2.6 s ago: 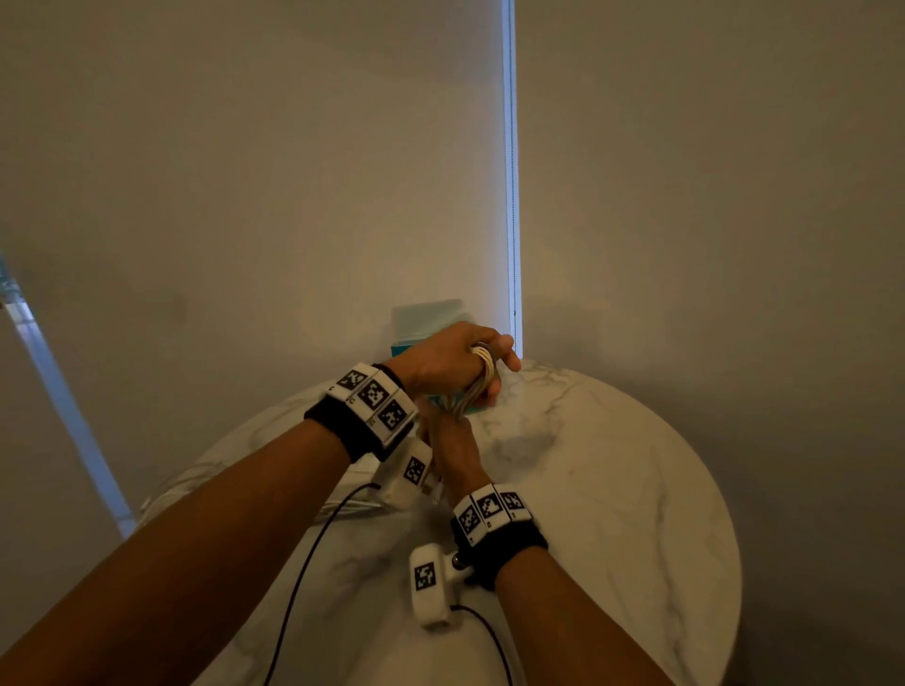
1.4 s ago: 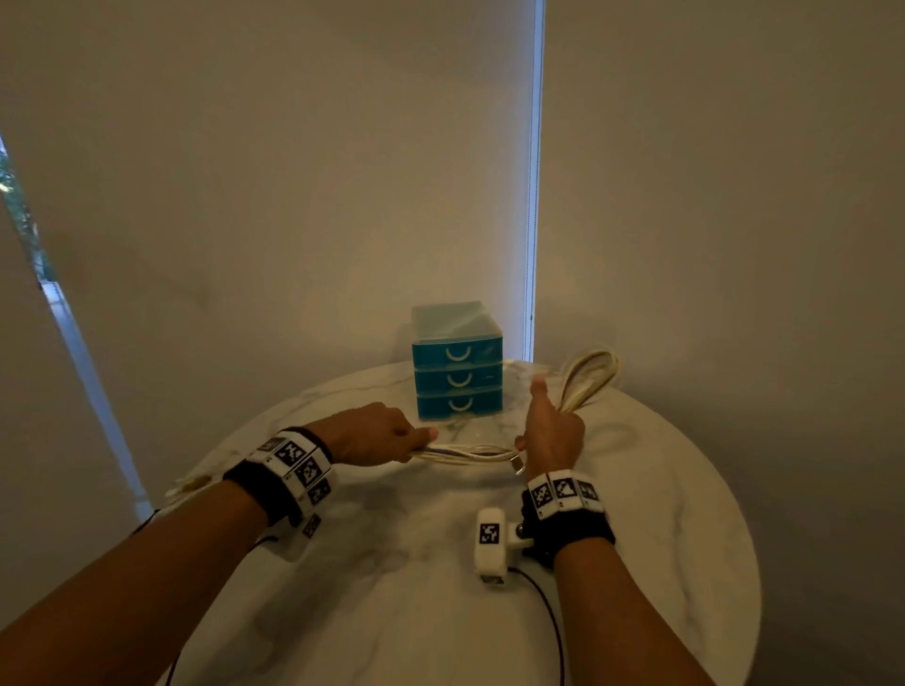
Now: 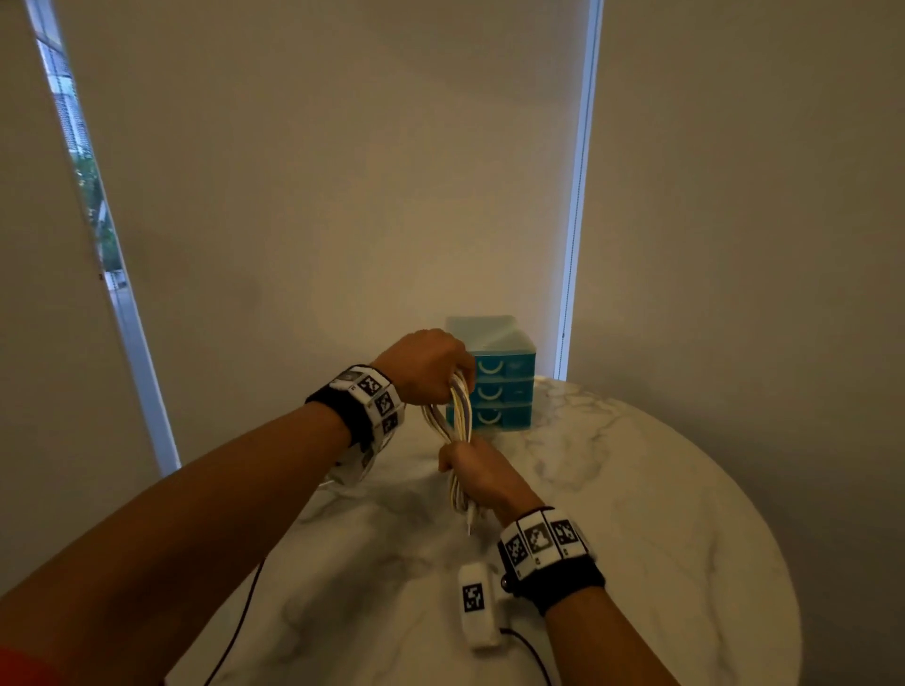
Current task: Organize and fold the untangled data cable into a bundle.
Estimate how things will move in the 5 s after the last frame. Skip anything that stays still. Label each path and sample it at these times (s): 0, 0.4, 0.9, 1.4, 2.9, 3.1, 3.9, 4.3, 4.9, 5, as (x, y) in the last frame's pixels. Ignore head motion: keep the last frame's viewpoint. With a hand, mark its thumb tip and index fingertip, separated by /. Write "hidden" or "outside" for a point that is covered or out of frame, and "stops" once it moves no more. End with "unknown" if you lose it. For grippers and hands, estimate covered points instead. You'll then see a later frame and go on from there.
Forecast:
bundle of white and dark data cables: (458, 431) (479, 426) (486, 410) (509, 415) (560, 400) (563, 404) (609, 403) (506, 439) (450, 467) (450, 463)
left hand: (440, 391)/(468, 388) (462, 396)/(483, 381) (520, 382)/(516, 366) (560, 391)/(559, 378) (492, 415)/(489, 433) (496, 412)/(494, 433) (497, 464)/(481, 453) (492, 450)/(507, 434) (434, 459)/(449, 453) (424, 449)/(451, 443)
right hand: (444, 458)/(450, 462) (466, 449)/(459, 440) (425, 425)/(460, 451) (456, 421)/(467, 433) (535, 375)/(518, 409) (538, 376)/(520, 405) (580, 368)/(565, 411) (482, 421)/(515, 378) (426, 503)/(445, 510) (440, 496)/(450, 504)

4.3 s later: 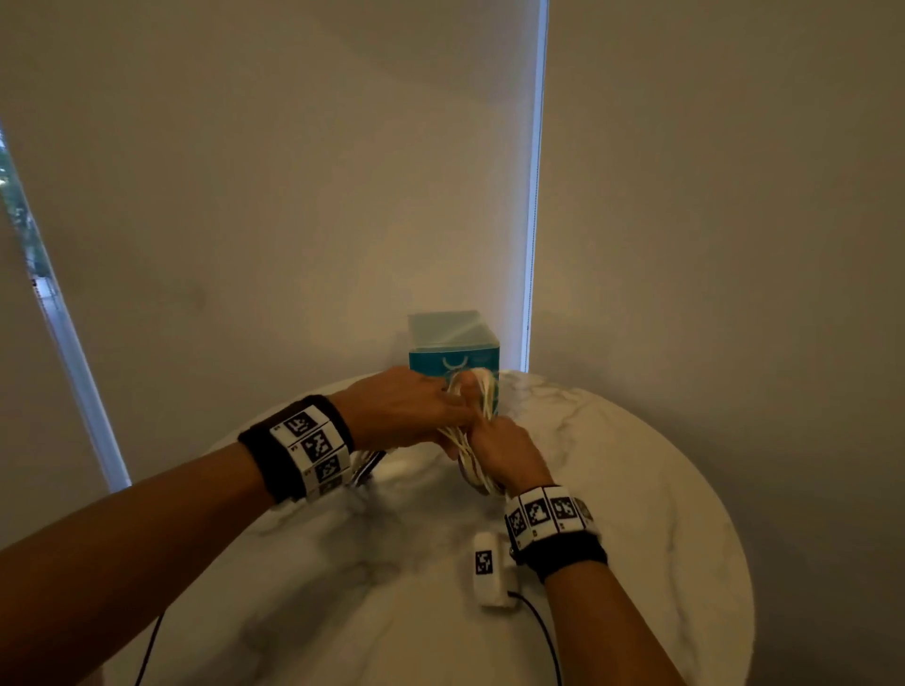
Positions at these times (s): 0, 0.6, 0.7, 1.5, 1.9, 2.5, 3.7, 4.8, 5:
bundle of white and dark data cables: (471, 436) (414, 468) (414, 463) (452, 444) (454, 444) (474, 419) (461, 439) (456, 464) (470, 446)
left hand: (457, 447)/(471, 431) (397, 461)/(413, 453) (387, 450)/(415, 442) (420, 393)/(434, 371) (428, 361)/(413, 393) (439, 373)/(464, 372) (457, 418)/(481, 402) (513, 428)/(480, 447) (446, 433)/(452, 427)
right hand: (447, 418)/(478, 374) (390, 506)/(410, 512) (405, 497)/(415, 505) (440, 398)/(440, 454) (440, 402)/(447, 455) (443, 400)/(447, 431) (433, 464)/(446, 480) (435, 463)/(445, 477) (440, 468)/(448, 477)

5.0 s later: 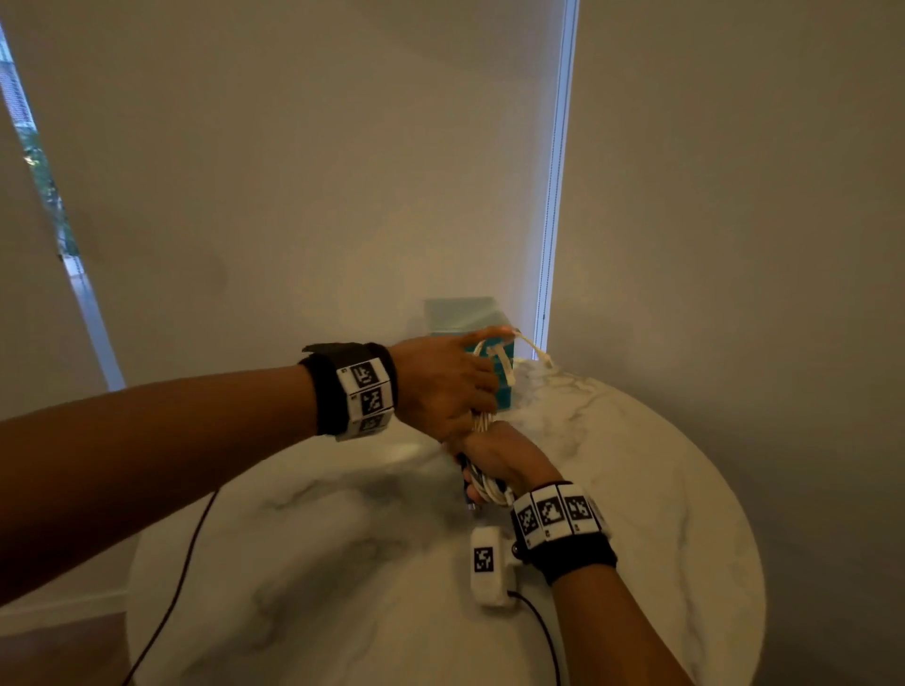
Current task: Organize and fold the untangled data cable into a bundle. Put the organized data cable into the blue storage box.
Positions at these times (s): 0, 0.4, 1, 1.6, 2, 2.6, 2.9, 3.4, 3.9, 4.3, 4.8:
bundle of white and dark data cables: (481, 431) (472, 427) (457, 410) (461, 396) (464, 383) (464, 394) (476, 396) (471, 406) (516, 403) (521, 410) (538, 409)
blue three-drawer storage box: (474, 344) (474, 344) (474, 344) (474, 344) (474, 344) (474, 344) (474, 344) (474, 344) (466, 343) (477, 338) (481, 320)
blue drawer with white handle: (460, 340) (460, 340) (460, 340) (460, 340) (460, 340) (460, 340) (460, 340) (460, 340) (468, 334) (485, 339) (486, 424)
left hand: (457, 418)/(463, 413) (440, 393)/(427, 404) (444, 405)/(474, 348) (451, 380)/(474, 344) (458, 377)/(465, 337) (454, 389)/(469, 347) (467, 383)/(490, 344) (455, 373)/(468, 341) (461, 366)/(466, 345) (485, 364)/(472, 362) (466, 319)/(470, 314)
right hand: (450, 452)/(458, 461) (445, 448)/(456, 464) (427, 422)/(444, 425) (438, 410)/(439, 428) (436, 386)/(446, 401) (417, 411)/(436, 398) (449, 390)/(448, 404) (429, 400)/(434, 409) (507, 369)/(493, 373) (511, 377)/(489, 380) (519, 379)/(503, 384)

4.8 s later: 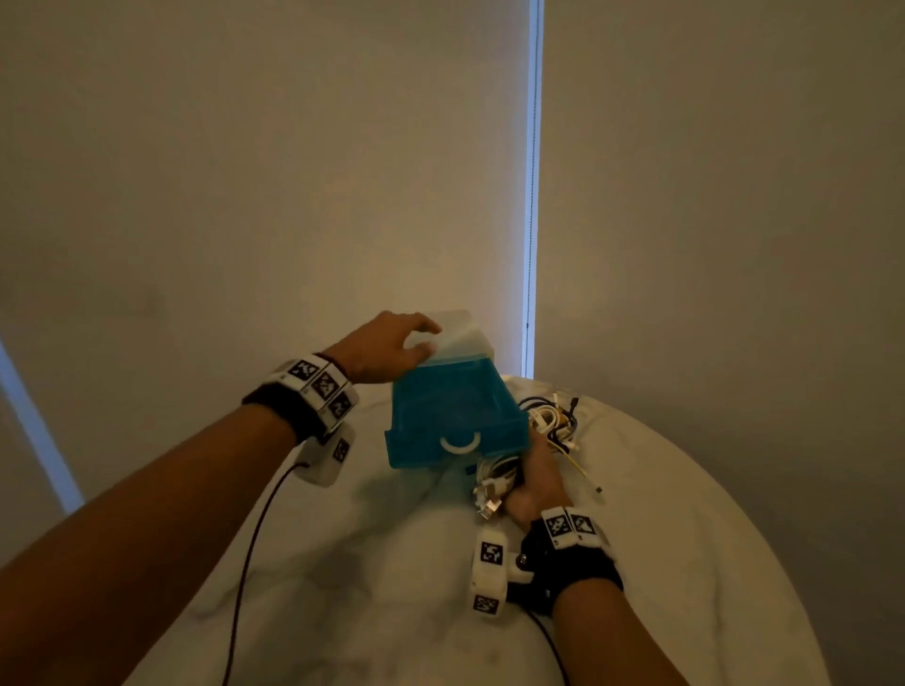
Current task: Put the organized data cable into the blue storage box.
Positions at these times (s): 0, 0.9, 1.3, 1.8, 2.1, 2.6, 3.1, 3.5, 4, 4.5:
bundle of white and dark data cables: (529, 446) (449, 432) (489, 437) (461, 426) (445, 428) (441, 422) (456, 426) (447, 421) (450, 416) (469, 437)
blue three-drawer storage box: (445, 361) (325, 484) (329, 483) (299, 503) (298, 501) (309, 491) (315, 490) (335, 481) (348, 488) (349, 481)
left hand: (436, 344)/(441, 336) (371, 397)/(399, 396) (389, 383)/(398, 380) (407, 417)/(412, 383) (414, 458)/(413, 382) (416, 450)/(410, 378) (418, 428)/(412, 391) (410, 428)/(411, 380) (430, 406)/(407, 385) (446, 391)/(414, 378)
right hand: (505, 412)/(485, 416) (459, 479)/(489, 462) (508, 479)/(528, 452) (498, 438)/(512, 436) (464, 438)/(488, 426) (459, 445)/(471, 391) (435, 448)/(482, 421) (430, 443)/(479, 405) (424, 444)/(467, 399) (477, 411)/(496, 390)

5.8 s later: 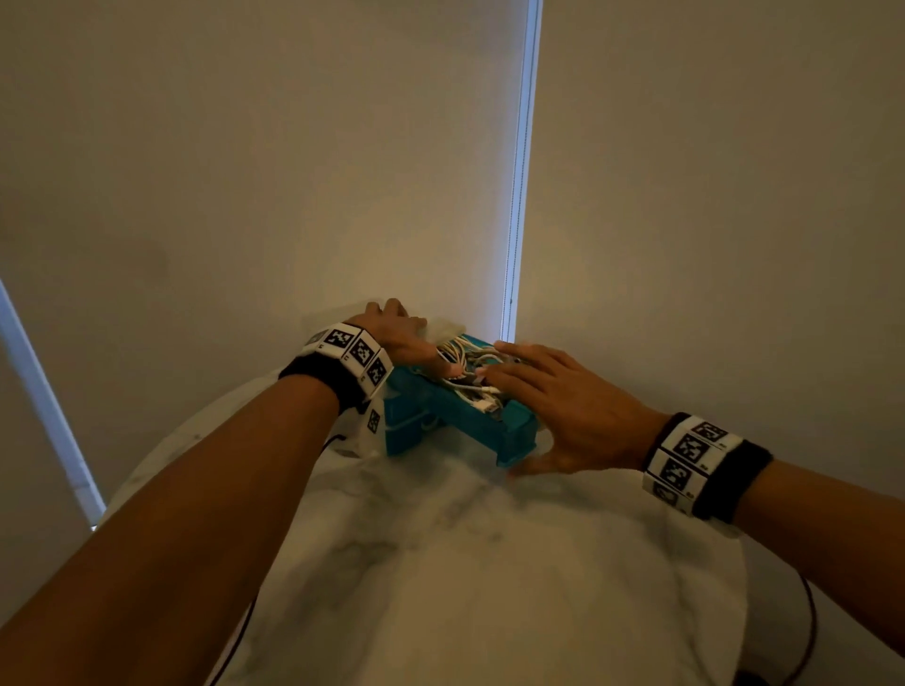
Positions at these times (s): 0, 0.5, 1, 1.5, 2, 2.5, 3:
bundle of white and dark data cables: (474, 373) (442, 366) (443, 367) (425, 367) (423, 364) hidden hidden
blue three-drawer storage box: (399, 390) (395, 385) (401, 381) (397, 380) (401, 379) (411, 377) (425, 356)
blue drawer with white handle: (481, 405) (452, 390) (442, 388) (432, 381) (433, 378) (433, 352) (433, 352)
left hand: (451, 368)/(420, 317) (442, 348)/(425, 320) (434, 357)/(423, 321) (438, 353)/(427, 321) (443, 335)/(426, 322) (422, 384)/(434, 324) (412, 362)/(434, 310)
right hand: (504, 474)/(480, 371) (459, 425)/(436, 364) (448, 417)/(445, 352) (454, 401)/(433, 358) (453, 403)/(438, 355) (463, 360)/(477, 341) (420, 398)/(436, 410)

